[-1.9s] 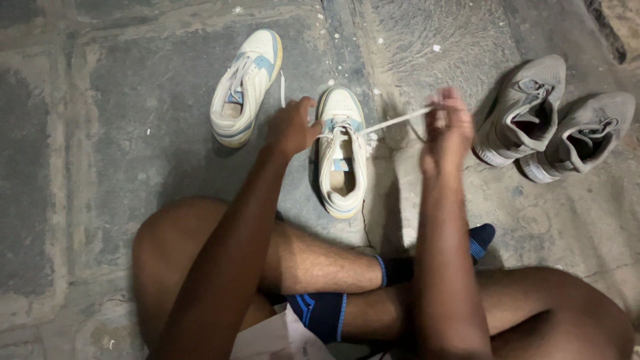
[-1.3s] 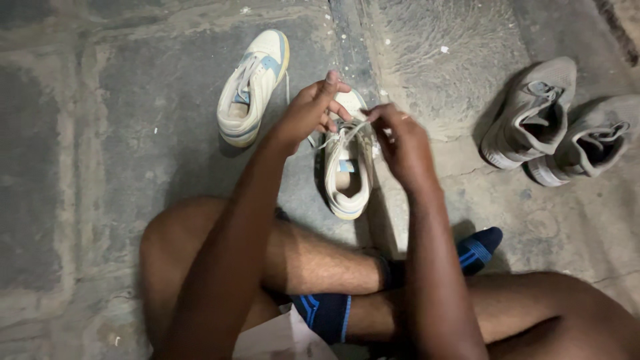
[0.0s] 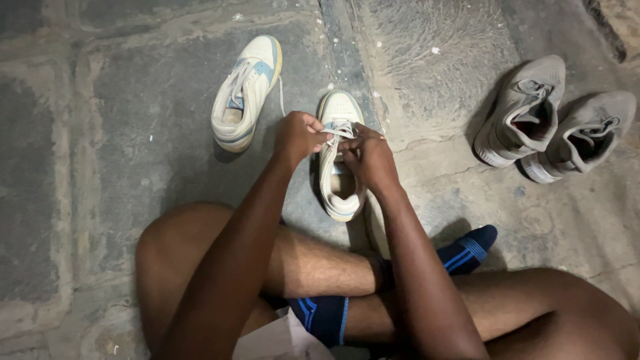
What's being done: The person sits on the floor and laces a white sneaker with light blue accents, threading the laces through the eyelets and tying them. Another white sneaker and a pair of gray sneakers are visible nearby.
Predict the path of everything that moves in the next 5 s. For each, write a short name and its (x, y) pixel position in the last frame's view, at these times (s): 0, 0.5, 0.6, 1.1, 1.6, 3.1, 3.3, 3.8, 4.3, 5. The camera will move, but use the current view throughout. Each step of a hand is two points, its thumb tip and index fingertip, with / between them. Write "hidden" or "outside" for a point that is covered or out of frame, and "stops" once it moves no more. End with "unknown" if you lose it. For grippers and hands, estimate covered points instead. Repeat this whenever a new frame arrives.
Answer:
white shoelace: (338, 131) (338, 131) (339, 131) (341, 133) (343, 133) (374, 157) (375, 159) (350, 157) (345, 150) (342, 150)
left hand: (332, 136)/(323, 134) (332, 136)/(322, 133) (334, 137)/(325, 135) (336, 139)/(329, 142) (337, 141)/(330, 137) (339, 151)/(336, 142) (341, 151)/(341, 141) (341, 142)/(339, 136) (343, 134)/(339, 133) (338, 158)/(319, 151)
right hand: (343, 154)/(341, 145) (338, 153)/(339, 145) (338, 153)/(339, 145) (335, 152)/(340, 147) (345, 170)/(348, 160) (563, 188)/(547, 196) (538, 194)/(522, 201) (378, 136)/(374, 132) (345, 139)/(347, 138) (346, 176)/(351, 158)

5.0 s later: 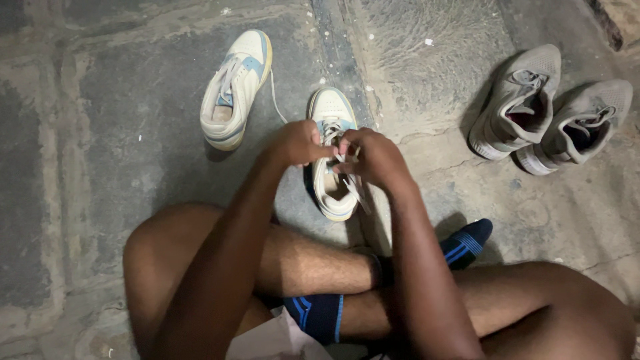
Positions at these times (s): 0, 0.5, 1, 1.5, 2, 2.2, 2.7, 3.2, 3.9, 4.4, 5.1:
white shoelace: (336, 145) (334, 141) (331, 141) (331, 141) (334, 142) (335, 139) (334, 135) (341, 129) (361, 119) (368, 102) (337, 133)
left hand: (332, 153)/(313, 147) (328, 159)/(314, 158) (313, 146)/(309, 133) (331, 164)/(316, 133) (321, 160)/(306, 132) (322, 160)/(305, 137) (322, 89)/(328, 83) (335, 113)/(332, 93) (331, 139)/(329, 130) (331, 106)/(330, 102) (329, 98)/(330, 87)
right hand: (340, 172)/(345, 153) (344, 163)/(347, 149) (336, 163)/(349, 148) (343, 159)/(349, 136) (355, 151)/(361, 146) (353, 153)/(357, 143) (344, 133)/(351, 111) (370, 101)/(369, 100) (419, 87)/(498, 68) (435, 90)/(518, 71) (355, 160)/(359, 156)

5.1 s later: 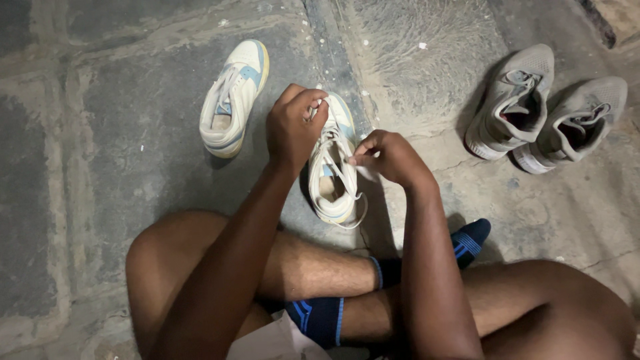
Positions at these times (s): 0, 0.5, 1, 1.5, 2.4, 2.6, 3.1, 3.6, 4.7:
white shoelace: (333, 138) (344, 143) (342, 141) (342, 141) (341, 144) (341, 142) (336, 145) (317, 149) (333, 141)
left hand: (324, 105)/(324, 94) (333, 151)/(331, 146) (335, 158)/(333, 146) (334, 159)/(332, 147) (340, 152)/(336, 146) (334, 155)/(331, 150) (324, 159)/(318, 155) (220, 119)/(214, 115) (305, 157)/(309, 119)
right hand: (352, 165)/(356, 160) (365, 128)/(362, 131) (366, 126)/(360, 130) (366, 135)/(361, 139) (353, 144)/(355, 143) (357, 138)/(357, 137) (332, 176)/(340, 148) (336, 173)/(346, 136) (342, 157)/(357, 122)

